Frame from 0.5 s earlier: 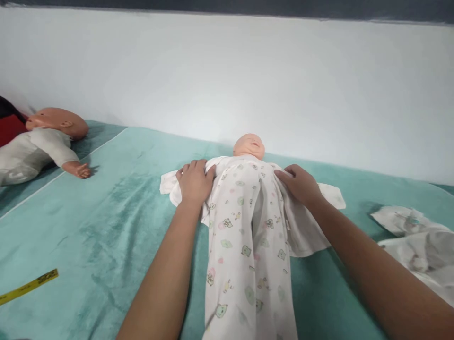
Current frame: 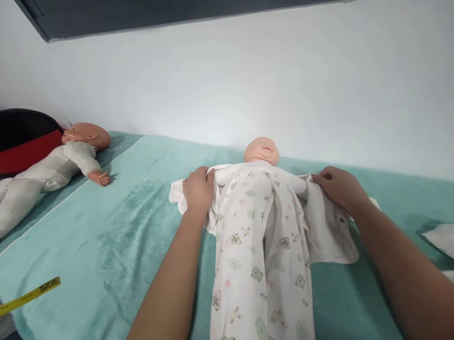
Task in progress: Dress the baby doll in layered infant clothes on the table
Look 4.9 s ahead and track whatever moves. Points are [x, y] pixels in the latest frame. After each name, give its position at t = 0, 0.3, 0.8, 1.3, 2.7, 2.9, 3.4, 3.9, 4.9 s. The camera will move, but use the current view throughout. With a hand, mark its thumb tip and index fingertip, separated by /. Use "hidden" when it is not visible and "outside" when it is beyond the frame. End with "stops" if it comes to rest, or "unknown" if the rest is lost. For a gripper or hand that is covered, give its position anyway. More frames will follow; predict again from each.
baby doll with white cloth body: [259, 179] [259, 179] [259, 179] [251, 181] [271, 198] [261, 194] [254, 185] [254, 188] [222, 183]
white baby shirt with pale animal print: [323, 219] [324, 217] [318, 234] [318, 201] [218, 215] [214, 210] [312, 237] [313, 230] [316, 221]
left hand: [210, 171]/[211, 175] [204, 172]/[204, 174] [208, 171]/[208, 173] [208, 171]/[209, 172] [205, 178]/[209, 162] [198, 178]/[205, 171] [195, 182]/[199, 174] [282, 186]/[283, 179] [269, 169]/[278, 167]
right hand: [314, 177]/[319, 183] [313, 178]/[319, 185] [289, 181]/[281, 175] [253, 179]/[246, 172] [220, 175]/[229, 173] [219, 171]/[222, 172] [307, 194]/[294, 180] [316, 186]/[309, 177] [345, 186]/[336, 172]

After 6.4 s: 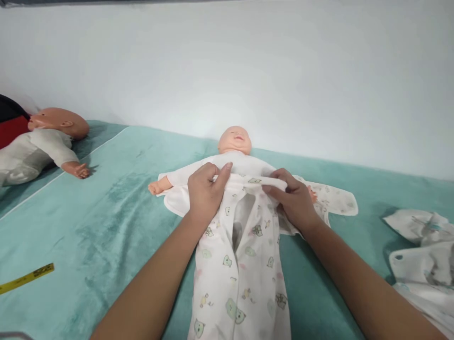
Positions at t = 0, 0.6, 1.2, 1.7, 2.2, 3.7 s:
white baby pants with pale animal print: [240, 255] [236, 284] [238, 293] [237, 310] [239, 339] hidden
left hand: [228, 166]/[213, 187] [214, 237]/[214, 208] [212, 246]/[206, 240] [215, 293]/[202, 283] outside/[215, 323] unknown
right hand: [263, 188]/[268, 189] [267, 233]/[265, 216] [284, 239]/[277, 231] [272, 279]/[285, 285] outside/[275, 325] unknown

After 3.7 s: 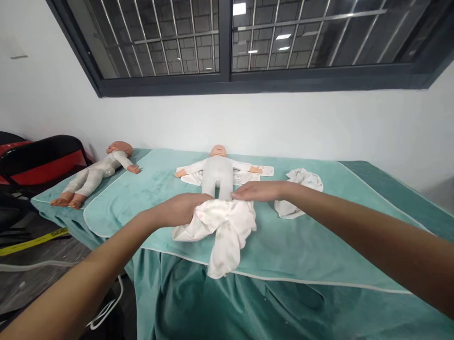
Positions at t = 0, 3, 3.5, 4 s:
baby doll with white cloth body: [219, 172] [208, 168] [191, 166] [176, 164]
white baby pants with pale animal print: [221, 230] [184, 197] stops
left hand: [206, 220]/[215, 212] [183, 169]/[192, 169] unknown

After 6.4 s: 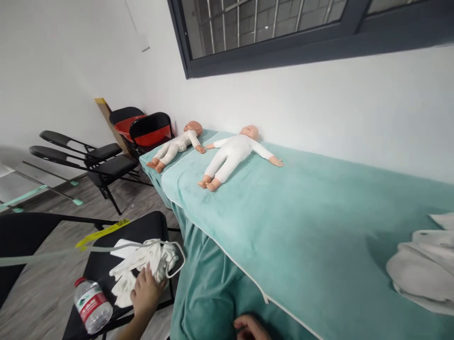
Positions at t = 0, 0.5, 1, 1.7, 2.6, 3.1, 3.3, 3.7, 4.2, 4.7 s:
white baby shirt with pale animal print: [145, 262] [149, 249] [149, 249] [149, 249] [149, 249] [149, 249] [149, 249] [149, 249] [149, 249] hidden
white baby pants with pale animal print: [128, 277] [140, 252] [140, 252] [140, 252] [140, 252] [140, 252] [140, 252] [140, 252] [140, 252] hidden
white baby shirt with teal print: [426, 269] [426, 269] outside [332, 184] [296, 151] [319, 234] [324, 240] [317, 223] [337, 186] [346, 193]
white baby pants with teal print: hidden hidden outside [347, 209] [344, 190] outside outside stops

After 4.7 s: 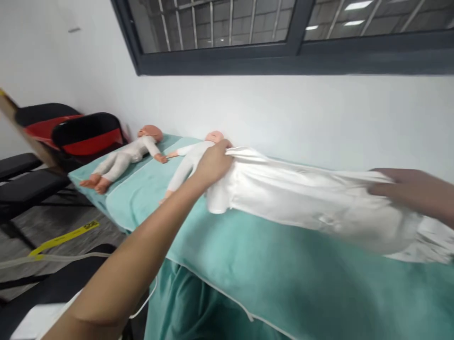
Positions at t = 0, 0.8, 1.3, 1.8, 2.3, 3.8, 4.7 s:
white baby shirt with teal print: [312, 198] [276, 202] [276, 202] [273, 202] [278, 205] [275, 200] [273, 202]
left hand: [230, 157]/[233, 154] [262, 191]/[265, 176] [242, 179]/[247, 175] [235, 184]/[230, 186] [253, 188]/[251, 174] [263, 185]/[263, 177] [245, 221]/[243, 224]
right hand: [365, 190]/[356, 189] [288, 198]/[298, 188] [321, 199]/[314, 193] [333, 213]/[337, 222] [348, 201]/[351, 207] [292, 191]/[291, 189] [326, 240]/[319, 243]

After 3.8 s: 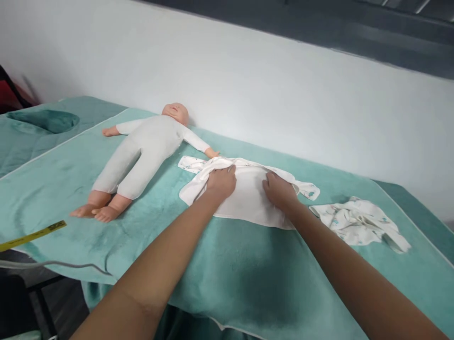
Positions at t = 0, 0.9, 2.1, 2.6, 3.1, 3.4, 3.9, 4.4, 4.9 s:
baby doll with white cloth body: [155, 141] [155, 141] [167, 143] [261, 197] [262, 201] [274, 203] [269, 205] [267, 201] [264, 197]
white baby shirt with teal print: [247, 194] [246, 200] [205, 192] [205, 192] [218, 214] [227, 203] [224, 200] [221, 201] [237, 201]
left hand: [234, 177]/[234, 167] [214, 227]/[211, 228] [142, 138]/[154, 138] [247, 196]/[245, 185] [226, 187]/[231, 183] [211, 164]/[213, 166] [224, 167]/[222, 170] [226, 161]/[225, 164] [264, 167]/[268, 172]
right hand: [264, 183]/[262, 180] [297, 236]/[289, 238] [168, 112]/[170, 124] [260, 156]/[263, 153] [211, 169]/[218, 166] [230, 166]/[241, 170] [231, 168]/[233, 168] unknown

